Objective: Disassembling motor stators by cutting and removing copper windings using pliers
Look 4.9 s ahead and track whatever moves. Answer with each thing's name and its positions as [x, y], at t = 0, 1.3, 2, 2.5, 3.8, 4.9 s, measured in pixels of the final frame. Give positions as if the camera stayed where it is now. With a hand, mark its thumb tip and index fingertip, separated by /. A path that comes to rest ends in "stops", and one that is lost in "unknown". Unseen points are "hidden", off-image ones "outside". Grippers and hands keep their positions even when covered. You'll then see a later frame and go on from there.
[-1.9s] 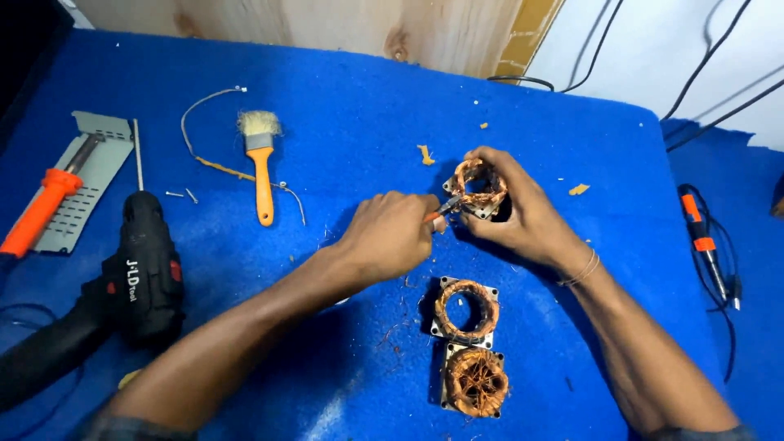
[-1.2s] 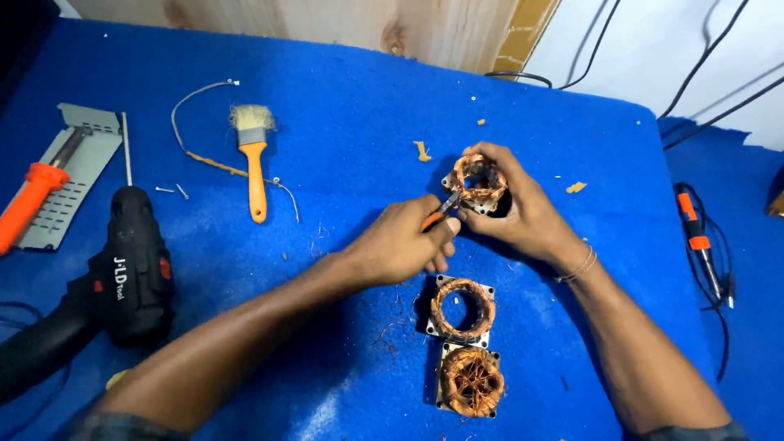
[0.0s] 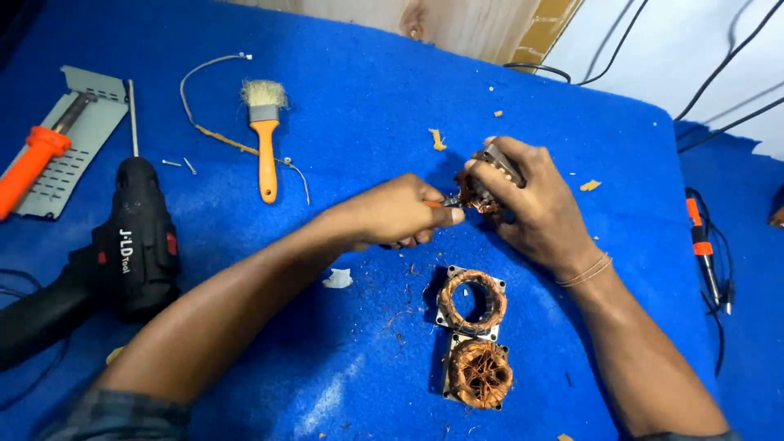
orange-handled cutting pliers: [441, 203] hidden [450, 199] [456, 198] [452, 202] [450, 213]
left hand: [457, 216]/[435, 230] [432, 210]/[428, 209] [449, 207]/[433, 218] [453, 205]/[441, 209] [445, 205]/[432, 228] [453, 230]/[441, 236]
right hand: [495, 205]/[471, 167] [469, 201]/[472, 141] [475, 196]/[492, 139] [470, 200]/[489, 141] [470, 210]/[480, 144] [459, 213]/[472, 155]

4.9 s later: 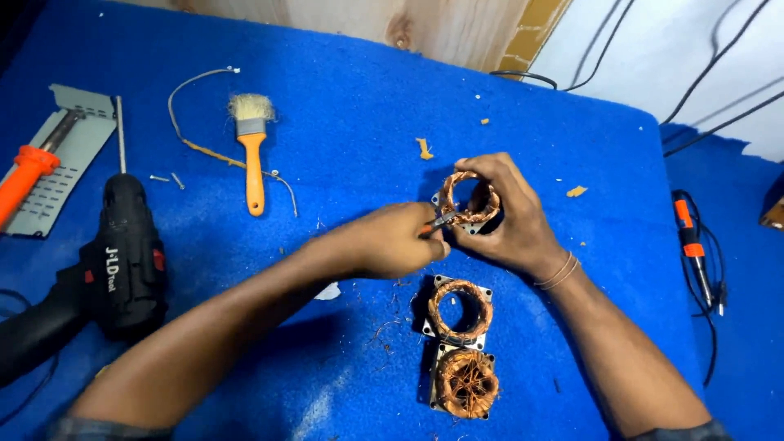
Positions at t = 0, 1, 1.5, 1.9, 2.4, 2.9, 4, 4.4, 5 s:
copper-wound motor stator: [468, 200] [474, 191] [476, 188] [476, 199] [476, 197] [469, 200] [495, 166] stops
orange-handled cutting pliers: [437, 224] [439, 218] [443, 209] [452, 221] [448, 221] [439, 224] [418, 211] stops
left hand: [441, 241]/[430, 246] [436, 243]/[431, 246] [434, 225]/[432, 240] [438, 240]/[439, 231] [434, 233]/[438, 222] [430, 241]/[426, 254] [430, 198]/[450, 209] stops
right hand: [447, 223]/[458, 166] [456, 212]/[454, 171] [465, 191]/[457, 171] [453, 217]/[467, 167] [453, 218]/[468, 165] [454, 220]/[453, 170] [490, 183]/[492, 133] stops

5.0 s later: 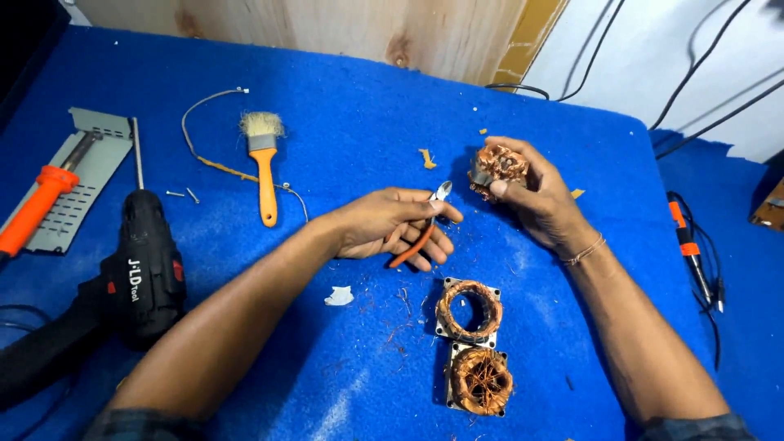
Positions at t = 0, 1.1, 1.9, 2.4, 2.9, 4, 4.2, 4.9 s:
orange-handled cutting pliers: [429, 218] [448, 196] [457, 211] [452, 209] [454, 212] [450, 208] [458, 216] [452, 212]
left hand: [441, 205]/[458, 217] [463, 202]/[457, 222] [466, 211]/[471, 215] [462, 203]/[475, 208] [466, 208]/[477, 219] [456, 217]/[464, 212] [464, 222]/[464, 217] [463, 209]/[456, 215]
right hand: [495, 188]/[492, 139] [479, 186]/[507, 131] [494, 185]/[492, 140] [507, 179]/[482, 154] [511, 177]/[483, 162] [472, 195]/[490, 136] [474, 197]/[493, 135] [529, 157]/[494, 132]

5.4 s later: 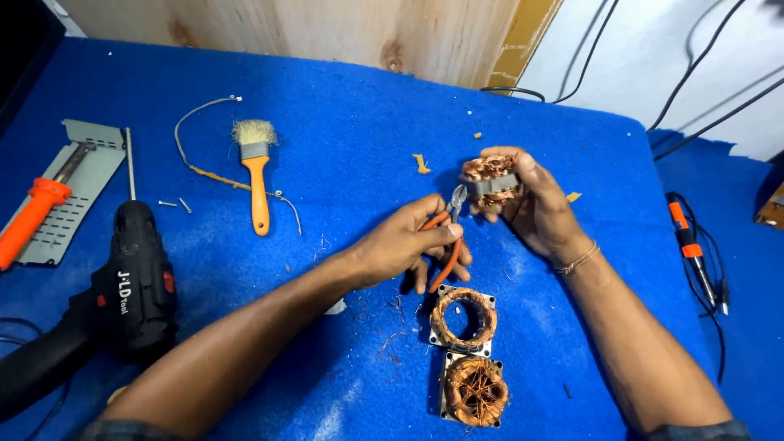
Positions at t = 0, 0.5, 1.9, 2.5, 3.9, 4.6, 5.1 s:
copper-wound motor stator: [491, 181] [478, 179] [481, 183] [500, 184] [517, 147] [509, 160] [492, 172]
orange-handled cutting pliers: [448, 225] [447, 223] [442, 230] [441, 208] [436, 191] [433, 189] [426, 189]
left hand: [461, 228]/[455, 231] [453, 219]/[451, 227] [450, 222]/[449, 236] [447, 201]/[448, 212] [439, 194]/[443, 195] [427, 204]/[424, 202] [423, 199]/[419, 201]
right hand: [524, 158]/[482, 153] [489, 194]/[488, 142] [499, 194]/[477, 146] [508, 190]/[506, 143] [520, 170]/[514, 135] [484, 192]/[541, 129] [460, 203]/[518, 156]

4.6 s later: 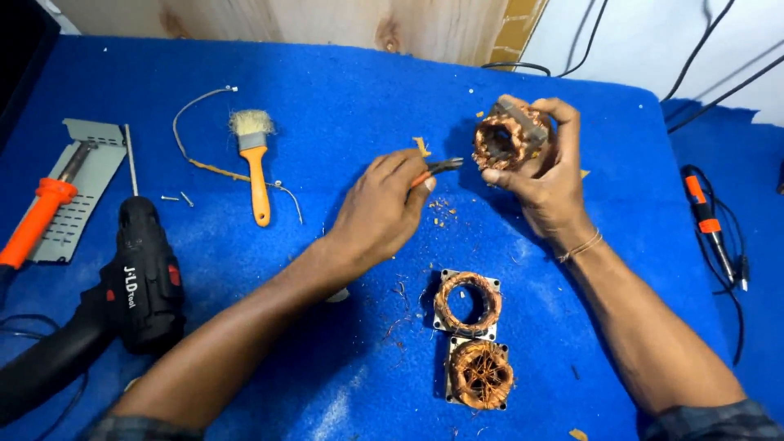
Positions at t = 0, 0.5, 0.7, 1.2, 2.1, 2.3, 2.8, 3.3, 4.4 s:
copper-wound motor stator: [510, 137] [491, 151] [492, 157] [421, 168] [506, 178] [499, 172] [491, 178] [484, 175] [477, 180]
orange-handled cutting pliers: [431, 172] [424, 171] [426, 179] [325, 197] [445, 175] [436, 170] [429, 185] [431, 179] [422, 178]
left hand: [426, 186]/[422, 185] [422, 182]/[418, 184] [423, 190]/[420, 185] [327, 208]/[319, 209] [443, 185]/[436, 183] [436, 179]/[428, 181] [422, 198]/[414, 199] [419, 186]/[412, 188] [410, 190]/[407, 182]
right hand: [484, 172]/[542, 104] [459, 185]/[517, 133] [450, 191]/[504, 138] [401, 219]/[433, 138] [488, 211]/[506, 140] [484, 201]/[502, 136] [467, 214]/[491, 129] [460, 210]/[484, 138] [455, 208]/[479, 141]

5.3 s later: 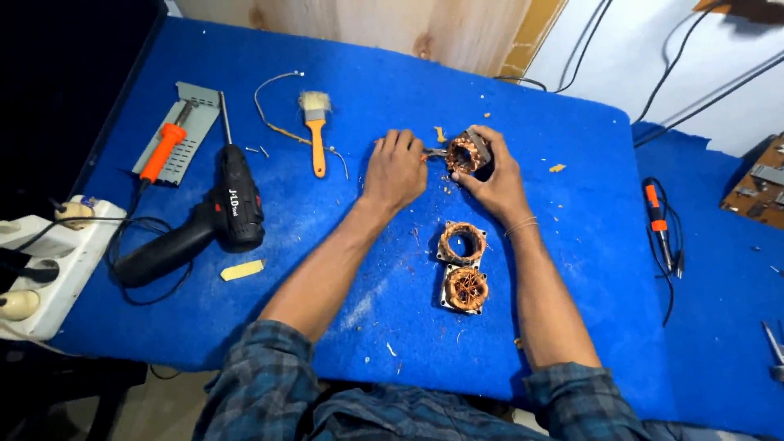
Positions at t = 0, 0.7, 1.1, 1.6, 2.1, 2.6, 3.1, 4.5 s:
copper-wound motor stator: [468, 152] [467, 152] [468, 151] [466, 151] [467, 152] [468, 154] [490, 147] [488, 140]
orange-handled cutting pliers: [429, 153] [435, 155] [431, 158] [428, 158] [425, 153] [397, 130] [402, 134] [421, 146]
left hand: [417, 162]/[414, 155] [424, 170]/[417, 162] [423, 170]/[416, 163] [421, 166]/[419, 154] [423, 158]/[415, 154] [396, 116]/[409, 124] [404, 118]/[415, 126] [407, 125]/[418, 136]
right hand: [451, 174]/[473, 125] [451, 175]/[471, 125] [452, 174]/[473, 125] [452, 175]/[470, 128] [452, 175]/[470, 127] [447, 176]/[471, 132] [498, 142]/[503, 127] [443, 162]/[431, 151]

